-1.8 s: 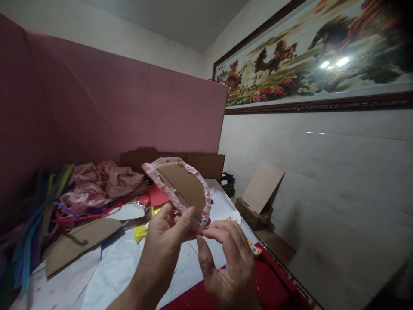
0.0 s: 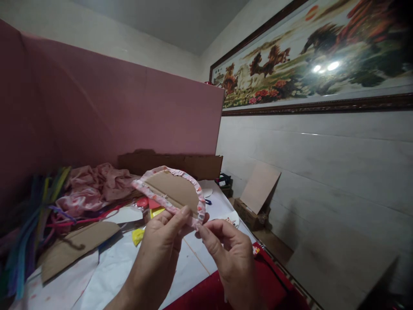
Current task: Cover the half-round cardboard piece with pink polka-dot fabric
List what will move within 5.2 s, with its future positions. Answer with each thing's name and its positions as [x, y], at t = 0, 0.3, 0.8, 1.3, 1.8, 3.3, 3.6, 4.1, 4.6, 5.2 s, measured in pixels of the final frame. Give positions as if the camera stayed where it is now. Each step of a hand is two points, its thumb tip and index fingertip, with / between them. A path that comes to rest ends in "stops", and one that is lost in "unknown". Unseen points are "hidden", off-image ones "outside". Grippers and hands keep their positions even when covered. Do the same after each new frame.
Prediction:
half-round cardboard wrapped in pink polka-dot fabric: [173, 192] [173, 191] [176, 192] [177, 193] [170, 188] [164, 189] [164, 188] [167, 189] [168, 192] [171, 193]
left hand: [191, 205]/[197, 212] [192, 207]/[199, 216] [196, 208]/[203, 221] [198, 210]/[202, 227] [191, 202]/[196, 207] [190, 205]/[194, 211] [195, 211]/[196, 215] [195, 210]/[197, 215] [191, 205]/[193, 213] [193, 207]/[197, 215]
right hand: [201, 226]/[199, 238] [199, 225]/[198, 240] [200, 222]/[200, 235] [198, 222]/[199, 237] [203, 228]/[202, 234] [200, 224]/[197, 226] [205, 225]/[202, 236] [205, 222]/[205, 235] [205, 226]/[200, 229] [206, 228]/[198, 229]

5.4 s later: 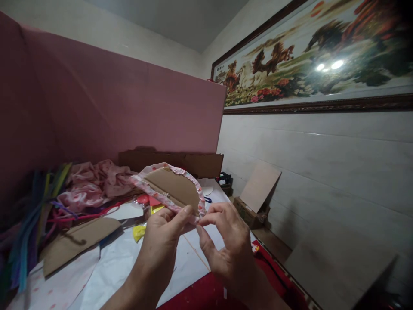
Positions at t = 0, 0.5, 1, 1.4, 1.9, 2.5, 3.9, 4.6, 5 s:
half-round cardboard wrapped in pink polka-dot fabric: [172, 189] [170, 185] [175, 186] [177, 188] [177, 187] [174, 187] [165, 183] [172, 188] [176, 190]
left hand: [195, 204]/[198, 212] [194, 205]/[198, 210] [198, 208]/[201, 215] [200, 207]/[206, 212] [205, 213]/[204, 207] [198, 210]/[194, 214] [194, 207]/[188, 209] [198, 207]/[200, 217] [189, 197]/[193, 207]
right hand: [203, 226]/[201, 226] [206, 222]/[200, 222] [209, 220]/[205, 227] [207, 219]/[203, 224] [213, 212]/[209, 212] [198, 223]/[192, 234] [200, 219]/[190, 222] [197, 215]/[194, 230] [199, 212]/[202, 230]

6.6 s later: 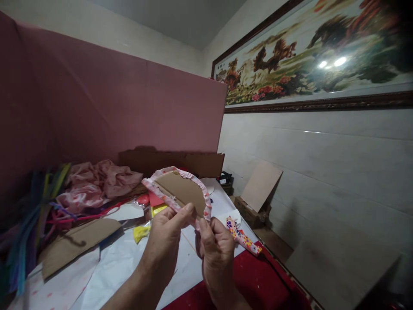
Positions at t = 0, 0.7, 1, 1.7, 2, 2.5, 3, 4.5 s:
half-round cardboard wrapped in pink polka-dot fabric: [181, 193] [181, 219] [192, 234] [197, 242] [193, 244] [190, 223] [189, 222] [201, 246]
floral hot glue gun: [239, 234] [239, 234] [239, 234] [239, 234] [237, 231] [235, 228] [235, 227] [243, 216]
left hand: [195, 202]/[197, 212] [186, 197]/[188, 202] [198, 209]/[203, 214] [207, 227]/[208, 230] [209, 224]/[209, 227] [198, 204]/[198, 205] [197, 203]/[198, 205] [215, 229]/[214, 226]
right hand: [201, 218]/[200, 235] [233, 223]/[213, 232] [224, 211]/[211, 216] [215, 213]/[215, 230] [224, 208]/[218, 221] [238, 243]/[235, 230] [239, 239]/[238, 232] [240, 229]/[245, 247]

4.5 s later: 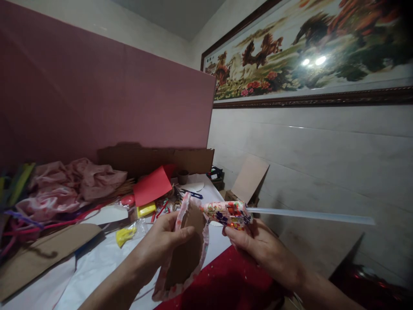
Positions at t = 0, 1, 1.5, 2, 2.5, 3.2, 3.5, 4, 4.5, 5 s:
half-round cardboard wrapped in pink polka-dot fabric: [185, 249] [183, 251] [182, 247] [181, 254] [184, 258] stops
floral hot glue gun: [229, 214] [228, 216] [231, 220] [228, 214] [225, 210] stops
left hand: [201, 229]/[200, 226] [198, 226]/[198, 226] [195, 223]/[196, 223] [200, 231]/[198, 232] [203, 237]/[203, 233] [203, 235]/[207, 219] [202, 236]/[206, 230] [202, 237]/[207, 233] [201, 235]/[204, 232] [201, 236]/[203, 233]
right hand: [226, 228]/[231, 246] [226, 231]/[214, 224] [227, 234]/[223, 244] [225, 228]/[211, 226] [221, 224]/[203, 218] [218, 224]/[209, 229] [220, 225]/[215, 237] [220, 225]/[215, 237] [220, 225]/[210, 233] [220, 226]/[214, 239]

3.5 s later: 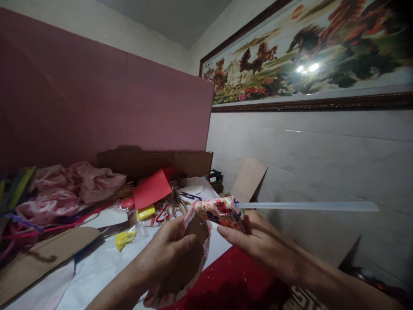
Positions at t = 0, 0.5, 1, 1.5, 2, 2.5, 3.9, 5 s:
floral hot glue gun: [221, 211] [222, 211] [223, 211] [221, 211] [225, 211] [223, 209] [227, 211] [230, 216]
right hand: [219, 225]/[214, 237] [219, 225]/[215, 237] [219, 225]/[210, 233] [219, 226]/[214, 238] [220, 222]/[208, 227] [218, 222]/[209, 231] [225, 226]/[219, 236] [229, 232]/[227, 242]

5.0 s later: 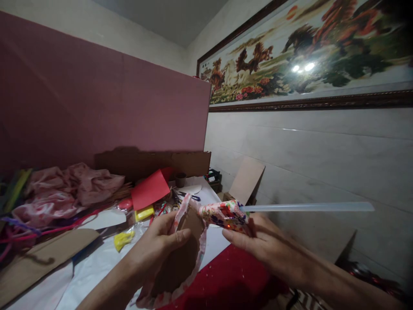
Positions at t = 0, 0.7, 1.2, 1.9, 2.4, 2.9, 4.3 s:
half-round cardboard wrapped in pink polka-dot fabric: [178, 254] [178, 256] [178, 255] [179, 256] [178, 255] [176, 254] [181, 263]
floral hot glue gun: [226, 214] [221, 211] [225, 213] [219, 212] [228, 218] [233, 220] [219, 214]
left hand: [196, 230]/[197, 224] [197, 231]/[199, 222] [197, 231]/[199, 224] [198, 232]/[200, 225] [195, 230]/[196, 224] [195, 230]/[196, 223] [200, 244]/[204, 238]
right hand: [225, 229]/[223, 239] [221, 227]/[217, 241] [224, 230]/[221, 243] [218, 226]/[212, 237] [226, 234]/[229, 250] [232, 235]/[230, 246] [218, 230]/[214, 245]

